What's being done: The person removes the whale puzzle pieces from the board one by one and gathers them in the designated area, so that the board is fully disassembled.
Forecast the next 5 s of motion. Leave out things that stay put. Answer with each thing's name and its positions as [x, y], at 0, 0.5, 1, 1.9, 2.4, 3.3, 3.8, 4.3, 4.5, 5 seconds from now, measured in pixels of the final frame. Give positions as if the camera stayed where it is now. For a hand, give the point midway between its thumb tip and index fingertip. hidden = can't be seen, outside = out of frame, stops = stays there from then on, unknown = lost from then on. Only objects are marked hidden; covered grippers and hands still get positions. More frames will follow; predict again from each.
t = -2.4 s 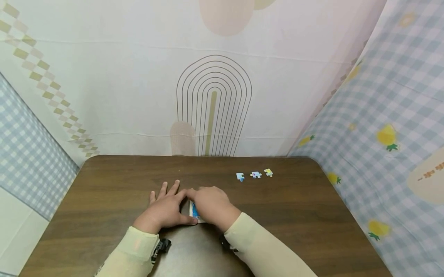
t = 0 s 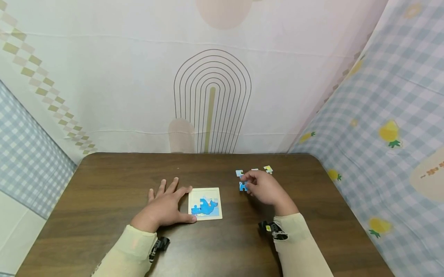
right hand: [245, 183] [245, 181] [246, 181] [245, 180] [228, 184] [209, 197] [207, 201] [206, 200] stops

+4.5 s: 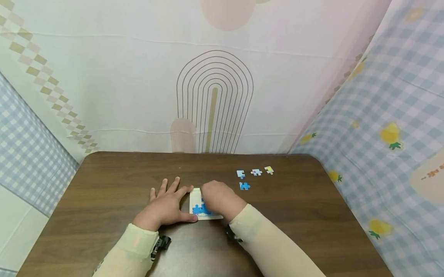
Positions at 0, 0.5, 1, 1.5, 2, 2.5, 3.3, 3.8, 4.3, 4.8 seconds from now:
blue puzzle piece with whale back: [204, 203] [204, 203] [204, 201] [204, 203] [205, 205] [213, 200] [246, 192] [260, 186] stops
right hand: [207, 199] [207, 196] [207, 198] [205, 202] [205, 207] [213, 197] [247, 187] [261, 181] stops

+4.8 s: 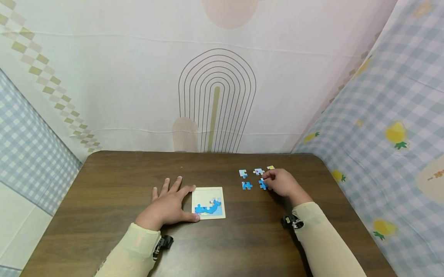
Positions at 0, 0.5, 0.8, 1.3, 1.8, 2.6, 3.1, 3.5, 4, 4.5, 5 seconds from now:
blue and white puzzle piece with whale head: [216, 202] [216, 202] [216, 202] [216, 202] [216, 202] [216, 202] [216, 202] [215, 202] [215, 204] [215, 207] [217, 211]
right hand: [265, 180] [263, 179] [252, 180] [231, 192] [218, 199] [216, 202] [216, 203] [216, 202] [217, 203] [218, 208] [221, 212]

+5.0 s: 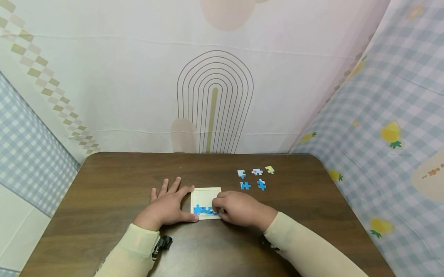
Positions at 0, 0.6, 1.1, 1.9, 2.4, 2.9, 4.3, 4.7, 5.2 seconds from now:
blue and white puzzle piece with whale head: [216, 211] [230, 202] [254, 186] [274, 182] stops
right hand: [220, 211] [233, 198] [257, 181] [278, 178] [280, 179] [280, 180] [279, 177] [258, 178] [224, 195]

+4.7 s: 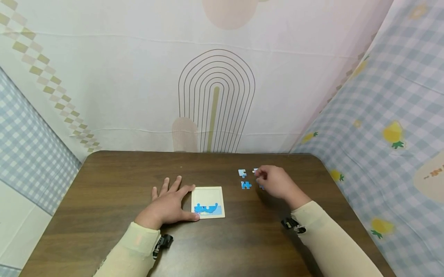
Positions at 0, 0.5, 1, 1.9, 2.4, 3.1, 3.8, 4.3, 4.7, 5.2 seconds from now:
right hand: [258, 178] [224, 194] [209, 204] [201, 209] [200, 209] [198, 207] [198, 203] [204, 207] [207, 208] [214, 205]

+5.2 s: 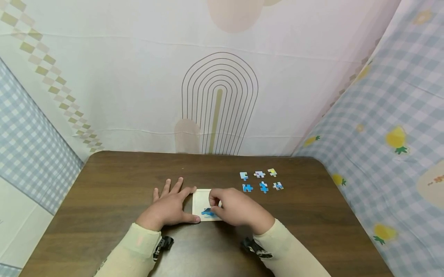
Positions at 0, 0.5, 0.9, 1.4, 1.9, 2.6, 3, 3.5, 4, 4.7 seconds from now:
blue corner puzzle piece: [208, 212] [232, 206] [244, 202] [251, 203] stops
right hand: [215, 207] [233, 200] [246, 196] [254, 197] [253, 199] [253, 200] [248, 198] [223, 209] [213, 208] [208, 213]

